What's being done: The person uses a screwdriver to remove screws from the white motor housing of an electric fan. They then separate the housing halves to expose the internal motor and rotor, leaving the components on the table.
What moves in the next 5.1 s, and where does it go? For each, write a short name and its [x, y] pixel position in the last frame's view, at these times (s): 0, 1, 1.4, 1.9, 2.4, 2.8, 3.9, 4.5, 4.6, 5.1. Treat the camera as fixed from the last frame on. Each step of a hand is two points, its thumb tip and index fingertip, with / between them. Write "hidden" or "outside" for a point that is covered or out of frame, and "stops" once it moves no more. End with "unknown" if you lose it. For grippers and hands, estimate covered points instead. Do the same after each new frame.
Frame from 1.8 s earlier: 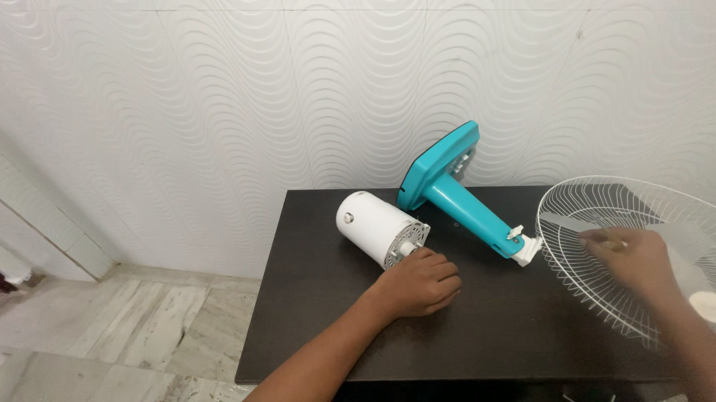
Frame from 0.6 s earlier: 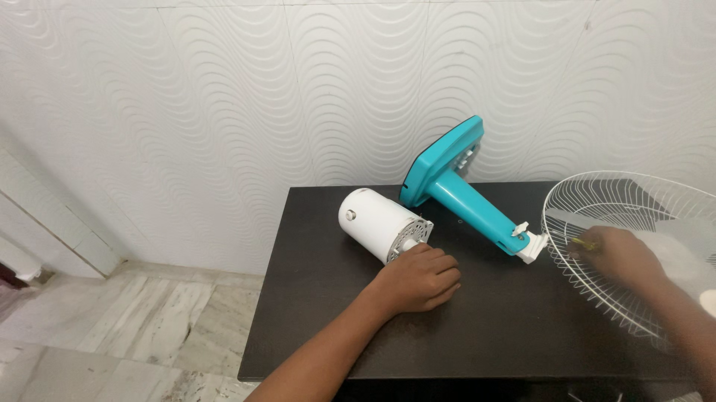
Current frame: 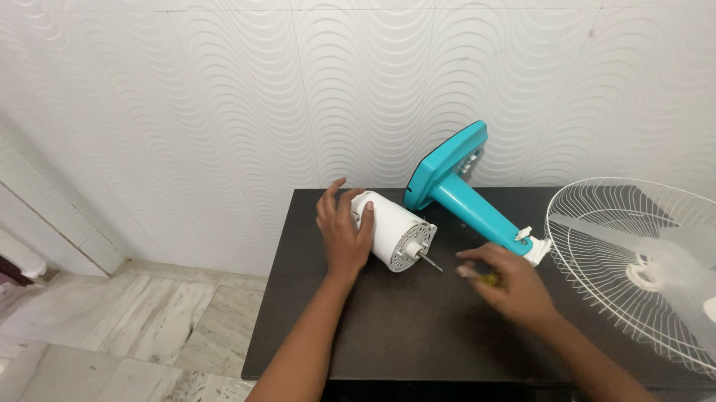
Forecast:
white fan motor housing: [392, 230] [389, 224] [388, 227] [388, 228] [387, 229] [388, 230] [387, 231] [398, 236] [401, 236] [403, 242]
yellow screwdriver: [482, 278] [457, 231] [444, 261] [443, 261] [432, 252] [440, 255] [443, 247] [437, 237] stops
left hand: [372, 205]/[363, 190] [397, 242]/[383, 201] [402, 239]/[381, 203] [402, 238]/[385, 201] [401, 240]/[386, 202] [402, 239]/[387, 202] [402, 239]/[386, 200] [402, 250]/[399, 213] [404, 252]/[402, 215] [406, 255]/[406, 215]
right hand: [459, 274]/[460, 256] [458, 237]/[460, 235] [436, 260]/[434, 249] [436, 259]/[435, 249] [434, 266]/[426, 255] [432, 261]/[431, 248] [428, 252]/[432, 239] [430, 210]/[444, 228] [431, 199]/[446, 220] [431, 194]/[452, 215]

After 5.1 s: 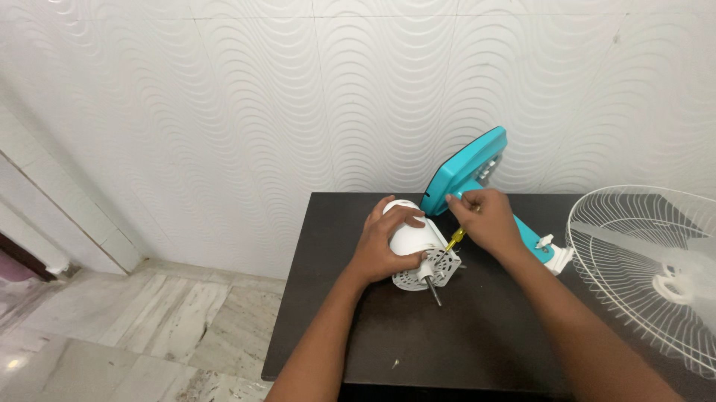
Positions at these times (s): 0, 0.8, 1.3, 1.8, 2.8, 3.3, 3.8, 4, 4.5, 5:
white fan motor housing: [418, 245] [412, 238] [412, 238] [416, 243] [383, 225] [383, 219] stops
yellow screwdriver: [458, 237] [474, 273] [472, 278] [479, 293] [447, 263] [433, 263] [427, 264] stops
left hand: [422, 258]/[422, 218] [300, 247]/[309, 231] [263, 275]/[265, 263] [399, 309]/[418, 237] [396, 245]/[387, 206] [393, 230]/[387, 202] [392, 246]/[378, 198] [392, 242]/[376, 197] [392, 251]/[374, 197] [391, 248]/[376, 197]
right hand: [448, 196]/[469, 219] [469, 236]/[475, 262] [463, 254]/[473, 266] [477, 254]/[486, 277] [439, 255]/[460, 258] [430, 267]/[445, 267] [430, 270]/[433, 264] [432, 264]/[425, 250] [422, 261]/[417, 254] [422, 262]/[419, 259]

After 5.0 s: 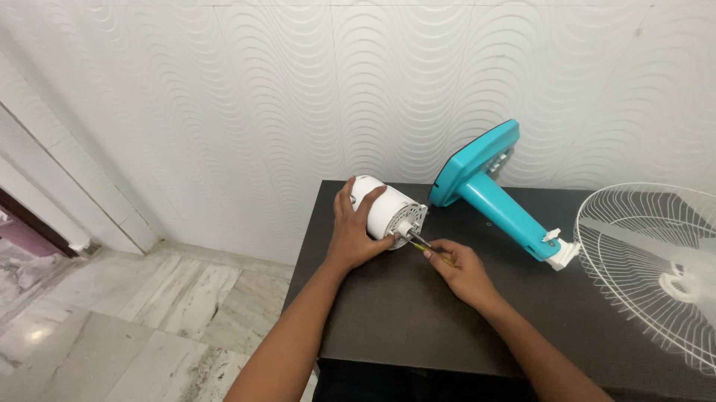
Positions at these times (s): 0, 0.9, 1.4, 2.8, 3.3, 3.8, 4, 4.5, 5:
left hand: [396, 241]/[384, 190] [396, 245]/[379, 186] [397, 245]/[379, 187] [397, 245]/[365, 183] stops
right hand: [427, 255]/[424, 253] [424, 252]/[422, 253] [422, 257]/[422, 255] [423, 258]/[424, 253] [423, 257]/[424, 248] [425, 255]/[424, 252] [426, 254]/[423, 251] [426, 252]/[425, 249] [424, 254]/[433, 264]

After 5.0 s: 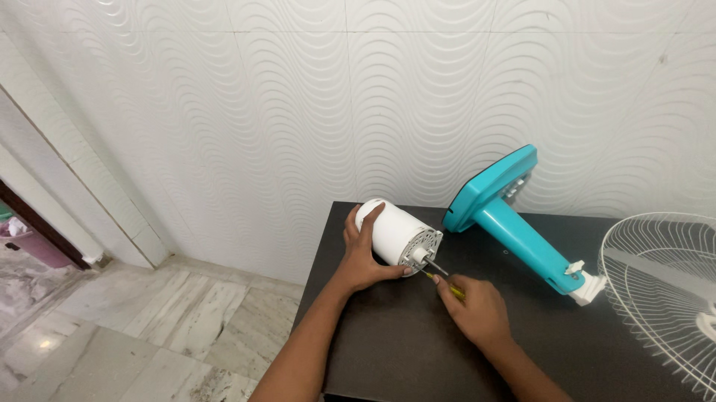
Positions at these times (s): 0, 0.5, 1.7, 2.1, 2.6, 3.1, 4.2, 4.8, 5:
yellow screwdriver: [445, 285] [435, 281] [432, 280] [431, 280] [436, 283] stops
right hand: [438, 282]/[447, 293] [431, 289]/[442, 280] [430, 292]/[435, 275] [432, 295]/[437, 279] [436, 288]/[443, 287] [432, 289]/[445, 286] [438, 290]/[442, 285] [433, 290]/[440, 279] [433, 290]/[438, 278]

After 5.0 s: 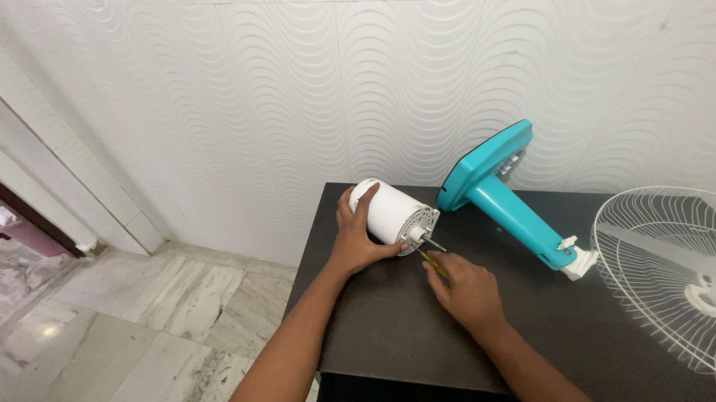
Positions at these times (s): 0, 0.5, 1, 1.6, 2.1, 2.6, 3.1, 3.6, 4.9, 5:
left hand: [406, 251]/[376, 187] [406, 251]/[375, 186] [406, 251]/[376, 187] [407, 253]/[375, 188] [407, 252]/[376, 186] [407, 252]/[376, 187] [408, 252]/[376, 187] [408, 251]/[376, 187] [411, 266]/[388, 191] [413, 279]/[413, 202]

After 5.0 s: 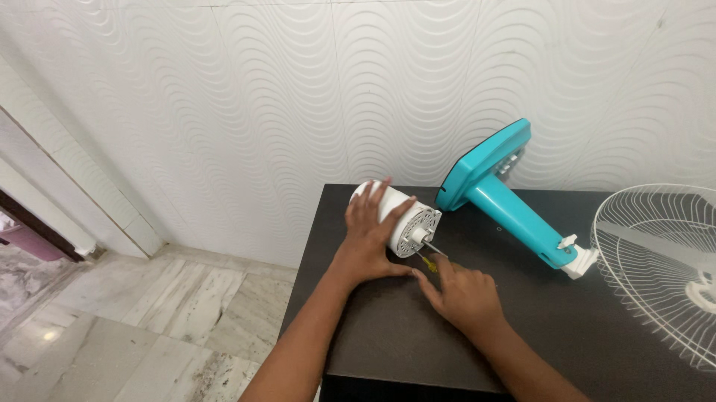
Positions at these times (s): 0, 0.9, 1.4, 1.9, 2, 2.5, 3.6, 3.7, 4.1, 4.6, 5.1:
left hand: [413, 279]/[411, 202] [398, 253]/[430, 216] [401, 247]/[430, 215] [403, 252]/[428, 212] [402, 254]/[429, 214] [400, 257]/[425, 214] [399, 255]/[425, 214] [399, 257]/[424, 214] [402, 257]/[425, 214] [403, 264]/[426, 214] [413, 255]/[399, 199]
right hand: [420, 276]/[435, 257] [423, 275]/[434, 255] [425, 270]/[435, 253] [425, 269]/[433, 261] [433, 264]/[439, 259] [430, 268]/[437, 260] [433, 271]/[433, 259] [434, 276]/[428, 265] [428, 274]/[430, 261] [431, 271]/[442, 263] [430, 267]/[438, 258]

